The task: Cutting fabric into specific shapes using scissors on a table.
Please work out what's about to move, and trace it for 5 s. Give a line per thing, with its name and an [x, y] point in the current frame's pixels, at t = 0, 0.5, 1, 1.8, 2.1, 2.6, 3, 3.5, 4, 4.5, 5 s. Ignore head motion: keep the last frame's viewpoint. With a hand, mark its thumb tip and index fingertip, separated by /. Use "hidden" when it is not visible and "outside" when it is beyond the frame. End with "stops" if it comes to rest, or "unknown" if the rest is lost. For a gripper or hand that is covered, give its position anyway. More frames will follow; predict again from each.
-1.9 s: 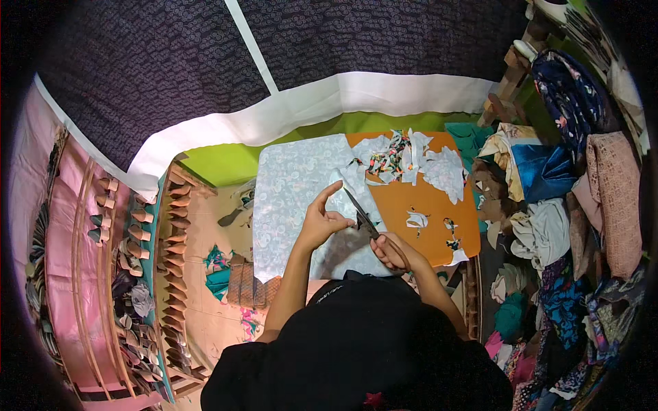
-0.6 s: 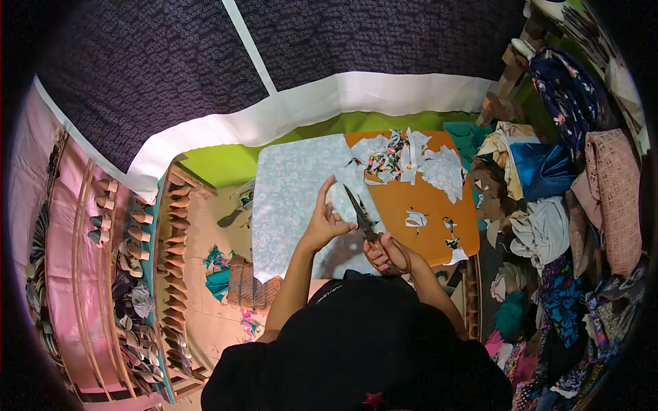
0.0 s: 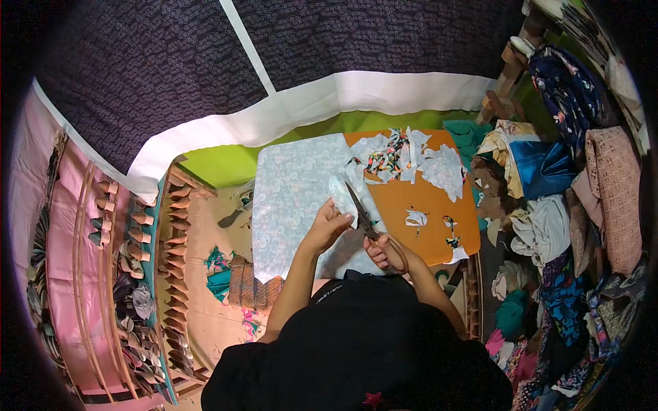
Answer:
left hand: [351, 217]/[350, 195] [349, 213]/[359, 203] [346, 216]/[353, 195] [351, 219]/[351, 195] [352, 222]/[351, 194] [349, 222]/[353, 207] [349, 219]/[359, 216] stops
right hand: [384, 235]/[368, 248] [378, 238]/[364, 251] [374, 246]/[364, 251] [369, 250]/[367, 252] [369, 248]/[368, 253] [371, 250]/[367, 255] [375, 256]/[367, 256] [370, 252]/[367, 254] [377, 249]/[370, 255] [375, 256]/[368, 254] [375, 250]/[370, 254]

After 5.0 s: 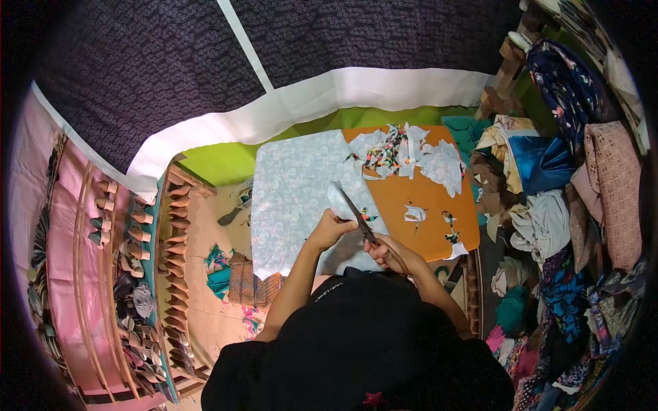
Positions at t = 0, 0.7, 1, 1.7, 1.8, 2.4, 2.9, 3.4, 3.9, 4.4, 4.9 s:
small pale fabric piece: [340, 202] [346, 205] [347, 208] [347, 212] stops
left hand: [358, 223]/[360, 214] [351, 210]/[349, 208] [350, 210]/[344, 213] [352, 214]/[347, 215] [353, 213]/[349, 213] [352, 214]/[346, 216] [351, 211]/[345, 215] [351, 213]/[348, 213] stops

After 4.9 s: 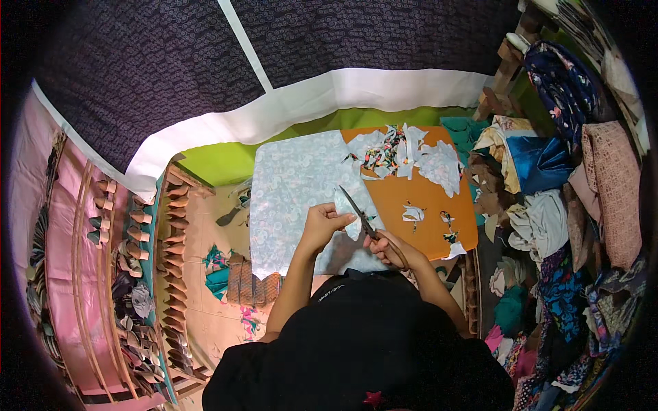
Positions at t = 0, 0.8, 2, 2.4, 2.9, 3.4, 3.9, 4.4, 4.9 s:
left hand: [352, 216]/[350, 214] [355, 221]/[352, 216] [351, 209]/[345, 219] [354, 209]/[351, 217] [350, 208]/[348, 214] [353, 205]/[352, 202] [349, 209]/[356, 199] [345, 200]/[349, 193] [352, 203]/[348, 197]

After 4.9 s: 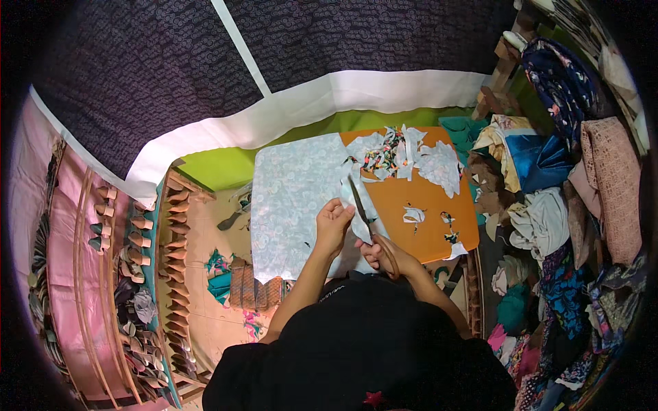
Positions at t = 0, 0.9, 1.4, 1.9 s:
right hand: [372, 241]/[358, 247] [367, 254]/[357, 249] [369, 244]/[359, 247] [384, 245]/[360, 245]

